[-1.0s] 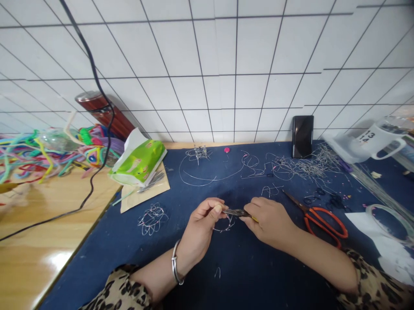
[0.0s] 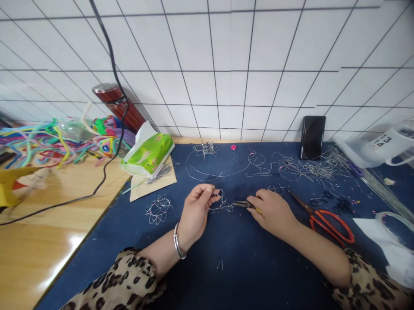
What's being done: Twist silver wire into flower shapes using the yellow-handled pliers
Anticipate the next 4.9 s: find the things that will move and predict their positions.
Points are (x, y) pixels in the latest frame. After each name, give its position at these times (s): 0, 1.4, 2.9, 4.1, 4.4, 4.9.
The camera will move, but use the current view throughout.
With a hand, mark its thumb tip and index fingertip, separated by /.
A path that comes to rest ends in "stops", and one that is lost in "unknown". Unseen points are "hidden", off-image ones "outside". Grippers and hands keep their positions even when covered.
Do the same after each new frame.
yellow-handled pliers: (250, 205) (235, 253) (256, 201) (264, 205) (264, 206) (261, 204)
small bent wire piece: (220, 264) (216, 267) (239, 200) (244, 203) stops
left hand: (212, 188)/(214, 188) (211, 190)/(213, 191) (218, 191)/(219, 193) (226, 203)/(224, 203) stops
right hand: (252, 208)/(251, 203) (240, 258)/(243, 252) (261, 202)/(264, 204) (267, 207)/(271, 208) (265, 208)/(278, 213) (260, 205)/(274, 215)

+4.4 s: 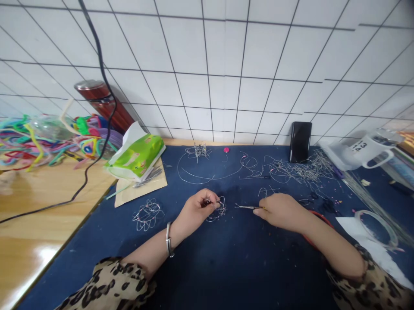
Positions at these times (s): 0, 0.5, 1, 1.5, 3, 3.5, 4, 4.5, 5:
yellow-handled pliers: (256, 208) (253, 206) (251, 203) (244, 205) (240, 202) (242, 199) (242, 201) (235, 204) (231, 206)
beaded silver wire flower: (218, 210) (217, 209) (217, 209) (217, 210) (212, 202) (213, 202) (214, 205) (212, 208) (213, 210)
small bent wire piece: (237, 206) (236, 205) (231, 199) (225, 203) hidden hidden hidden hidden hidden
left hand: (218, 204)/(215, 204) (218, 205)/(216, 203) (218, 203)/(215, 202) (217, 205)/(212, 204) (209, 199)/(201, 198) (207, 197)/(200, 198) (210, 201)/(203, 202) (212, 205)/(202, 207) (214, 210)/(203, 211)
right hand: (257, 210)/(269, 215) (252, 207)/(265, 216) (255, 205)/(262, 208) (248, 208)/(255, 211) (247, 206)/(252, 207) (248, 204)/(256, 206) (248, 205)/(256, 207) (242, 209)/(253, 211) (247, 210)/(249, 213)

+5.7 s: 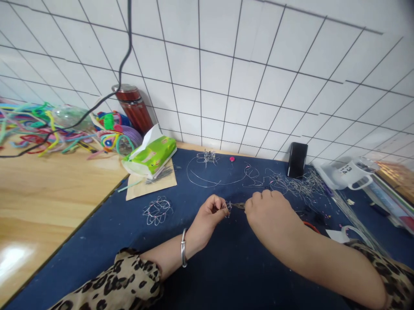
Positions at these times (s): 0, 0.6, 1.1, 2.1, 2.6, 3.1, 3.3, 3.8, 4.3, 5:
yellow-handled pliers: (242, 206) (248, 209) (251, 208) (246, 207) (242, 208) (238, 210) (237, 209) (236, 210) (238, 208) (246, 206)
beaded silver wire flower: (227, 209) (226, 214) (224, 215) (224, 216) (226, 218) (226, 219) (226, 219) (226, 220) (226, 219) (228, 217)
left hand: (228, 211)/(220, 210) (229, 207)/(226, 207) (225, 208)/(227, 202) (225, 209)/(227, 205) stops
right hand: (263, 212)/(259, 215) (267, 215)/(263, 218) (261, 212)/(264, 215) (253, 211)/(258, 211) (258, 214)/(256, 215) (258, 215)/(253, 215) (258, 214)/(253, 216) (255, 213)/(251, 216) (257, 211)/(251, 213) (250, 210)/(254, 212)

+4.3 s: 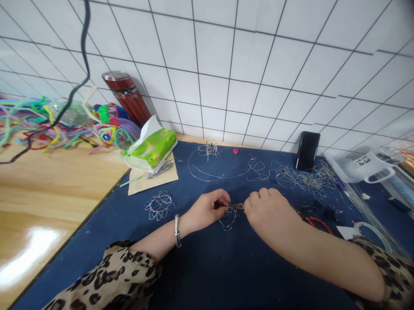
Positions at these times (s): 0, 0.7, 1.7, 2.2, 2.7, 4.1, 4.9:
yellow-handled pliers: (241, 206) (250, 204) (253, 197) (248, 201) (246, 202) (247, 202) (248, 205)
right hand: (262, 210)/(256, 212) (254, 207)/(260, 209) (255, 200)/(257, 200) (252, 204)/(254, 202) (252, 203)/(252, 198) (251, 205)/(253, 202) (252, 208)/(254, 205)

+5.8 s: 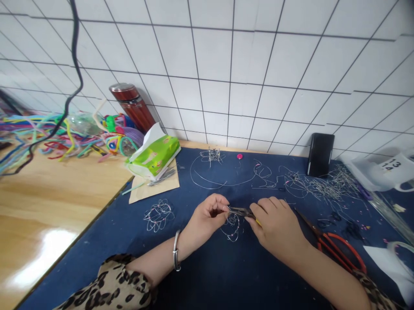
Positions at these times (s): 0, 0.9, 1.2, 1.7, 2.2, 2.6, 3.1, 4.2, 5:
beaded silver wire flower: (231, 225) (231, 226) (230, 227) (229, 228) (229, 231) (230, 229) (229, 233) (229, 239) (228, 240)
left hand: (230, 213)/(229, 207) (230, 212)/(228, 210) (230, 213)/(228, 210) (227, 215)/(229, 210) (227, 217)/(229, 212) (229, 214)/(229, 209) (230, 219)/(232, 213) (232, 225)/(232, 213) (233, 226)/(231, 213)
right hand: (252, 216)/(253, 211) (251, 216)/(253, 211) (252, 217)/(254, 212) (252, 218)/(253, 213) (253, 220)/(256, 219) (253, 220)/(255, 217) (256, 216)/(257, 210) (256, 218)/(252, 213) (258, 218)/(252, 214)

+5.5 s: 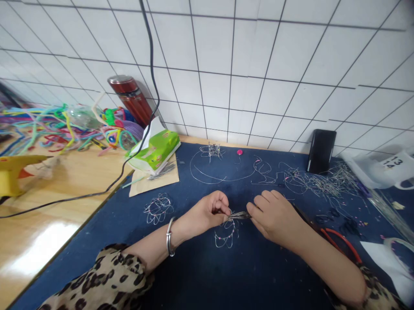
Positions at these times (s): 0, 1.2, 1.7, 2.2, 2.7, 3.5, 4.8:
beaded silver wire flower: (226, 232) (227, 222) (228, 222) stops
left hand: (230, 219)/(228, 207) (228, 208)/(222, 201) stops
right hand: (254, 212)/(251, 210) (253, 211)/(247, 202) stops

